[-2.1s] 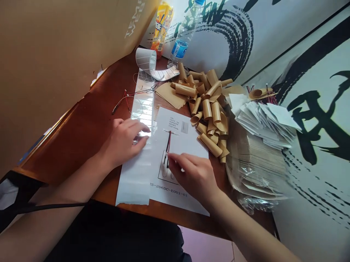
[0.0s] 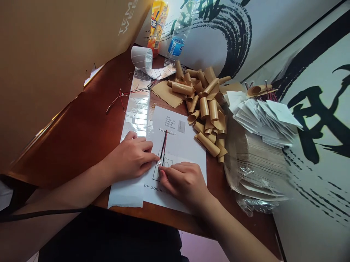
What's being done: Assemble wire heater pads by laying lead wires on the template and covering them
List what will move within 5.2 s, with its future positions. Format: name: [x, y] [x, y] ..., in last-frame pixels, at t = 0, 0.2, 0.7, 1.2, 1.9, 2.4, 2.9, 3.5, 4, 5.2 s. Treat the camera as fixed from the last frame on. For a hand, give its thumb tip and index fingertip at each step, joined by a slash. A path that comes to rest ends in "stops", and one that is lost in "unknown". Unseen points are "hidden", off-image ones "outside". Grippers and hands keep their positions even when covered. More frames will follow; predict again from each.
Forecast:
white folding heater pad: [171, 161] [171, 161] [171, 161] [171, 161] [171, 161] [171, 161] [171, 161] [179, 172] [175, 167] [163, 167]
left hand: [153, 159]/[156, 160] [154, 161]/[158, 163] [157, 163]/[153, 168] [153, 164]/[159, 167] [154, 162]/[156, 167] [154, 162]/[157, 167] [153, 162]/[161, 164] [155, 163]/[159, 167] [152, 158]/[159, 160] [156, 164]/[162, 156]
right hand: [163, 169]/[163, 176] [165, 169]/[164, 177] [165, 169]/[164, 178] [167, 165]/[164, 172] [166, 167]/[166, 176] [166, 167]/[166, 177] [173, 161]/[170, 168] [187, 149]/[185, 155] [166, 186]/[170, 149] [162, 172]/[161, 155]

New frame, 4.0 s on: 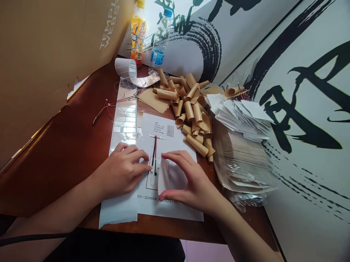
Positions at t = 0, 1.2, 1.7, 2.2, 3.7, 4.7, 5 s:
white folding heater pad: [164, 175] [154, 176] [158, 174] [162, 177] [158, 175] stops
left hand: [142, 167]/[151, 168] [148, 173]/[153, 164] [152, 183]/[155, 165] [159, 183]/[163, 182] [154, 172]/[155, 167] [156, 135]/[163, 135] [163, 144]/[160, 146]
right hand: [159, 196]/[160, 157] [155, 180]/[152, 162] [157, 180]/[161, 155] [167, 161]/[170, 155] [167, 158]/[172, 158] [163, 160]/[160, 162] [162, 162]/[159, 161]

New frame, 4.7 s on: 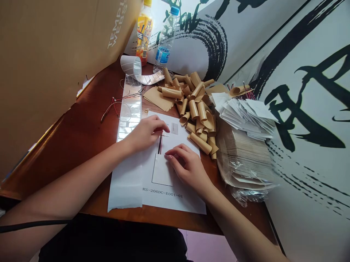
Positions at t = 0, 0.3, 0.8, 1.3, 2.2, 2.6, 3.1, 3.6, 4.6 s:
white folding heater pad: [163, 170] [163, 170] [163, 170] [163, 172] [167, 168] [175, 171] [172, 161] [171, 156] [174, 146]
red and black lead wire: [160, 144] [162, 144] [165, 142] [168, 144] [180, 157] [186, 142] [174, 130] [169, 125] [161, 117]
left hand: [162, 132]/[169, 132] [168, 140]/[165, 142] [167, 149]/[163, 155] [173, 150]/[169, 159] [166, 174]/[157, 172] [175, 180]/[161, 178] [179, 158]/[167, 162] [180, 148]/[166, 156] [178, 142]/[172, 151]
right hand: [169, 155]/[165, 157] [167, 157]/[164, 156] [164, 160]/[164, 155] [162, 162]/[164, 160] [167, 168]/[173, 173] [176, 159]/[181, 165] [174, 157]/[178, 162] [169, 160]/[172, 170] [173, 152]/[174, 164]

